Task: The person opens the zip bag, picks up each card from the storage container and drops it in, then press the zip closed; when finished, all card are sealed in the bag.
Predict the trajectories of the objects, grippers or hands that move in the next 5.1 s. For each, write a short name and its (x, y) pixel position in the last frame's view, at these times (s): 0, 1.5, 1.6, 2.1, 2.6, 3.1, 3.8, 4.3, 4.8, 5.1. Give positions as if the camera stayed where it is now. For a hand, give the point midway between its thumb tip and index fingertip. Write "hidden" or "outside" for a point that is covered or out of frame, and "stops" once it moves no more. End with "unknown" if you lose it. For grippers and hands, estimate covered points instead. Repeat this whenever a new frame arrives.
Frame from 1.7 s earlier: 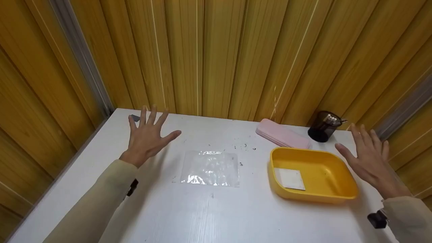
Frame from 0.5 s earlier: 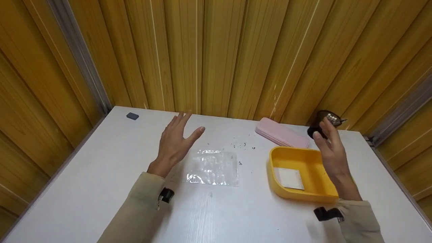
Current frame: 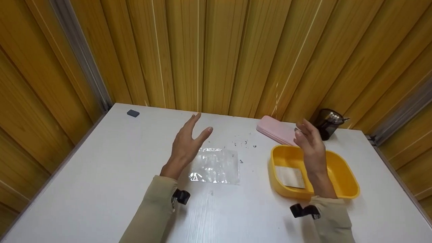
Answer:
left hand: (209, 123) (231, 151) (232, 153) (234, 161) (235, 164) (234, 164) (232, 167) (231, 164) (233, 159) (233, 155)
right hand: (304, 128) (247, 153) (247, 155) (246, 161) (240, 164) (237, 165) (236, 167) (235, 165) (237, 160) (237, 160)

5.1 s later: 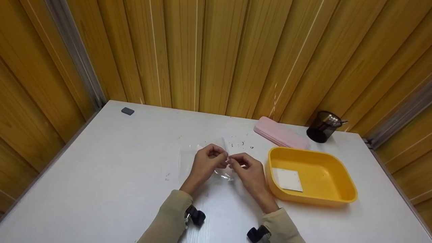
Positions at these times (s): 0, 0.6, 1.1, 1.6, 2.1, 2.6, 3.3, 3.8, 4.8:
clear plastic zip bag: (205, 163) (207, 163) (208, 160) (209, 156) (213, 152) (213, 153) (217, 152) (212, 152) (217, 146)
right hand: (233, 162) (233, 161) (235, 159) (236, 158) (237, 158) (237, 158) (242, 156) (237, 155) (242, 152)

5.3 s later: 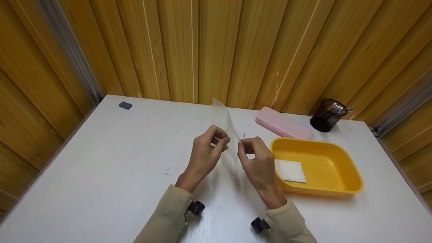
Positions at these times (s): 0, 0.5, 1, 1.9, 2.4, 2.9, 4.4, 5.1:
clear plastic zip bag: (223, 130) (227, 127) (232, 128) (236, 129) (236, 131) (236, 131) (235, 133) (231, 139)
left hand: (231, 140) (226, 138) (221, 137) (230, 142) (223, 141) (228, 140) (230, 138) (224, 130)
right hand: (243, 146) (249, 147) (255, 146) (256, 145) (258, 144) (249, 144) stops

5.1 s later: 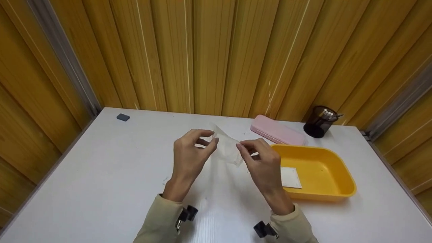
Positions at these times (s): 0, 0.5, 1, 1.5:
left hand: (219, 138) (222, 134) stops
right hand: (242, 149) (245, 138) (246, 131) (246, 135)

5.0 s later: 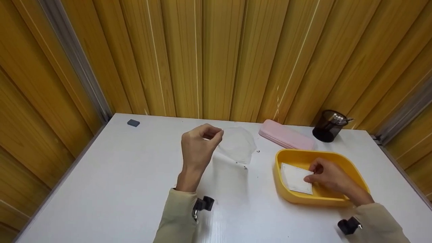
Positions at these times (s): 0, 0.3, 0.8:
white card: (297, 178) (298, 175) (302, 159)
right hand: (311, 177) (316, 170) (321, 151)

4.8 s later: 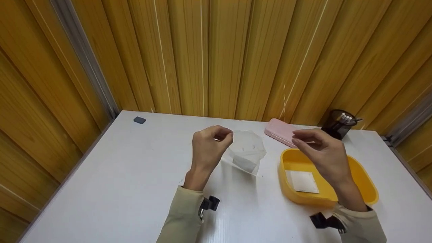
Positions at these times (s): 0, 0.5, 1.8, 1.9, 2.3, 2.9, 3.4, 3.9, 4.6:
white card: (302, 182) (302, 182) (302, 182) (302, 182) (302, 182) (301, 182) (302, 180) (304, 176) (313, 155)
right hand: (298, 140) (308, 144) (313, 173) (313, 175) (312, 179) (312, 180) (315, 177) (318, 174) (333, 149)

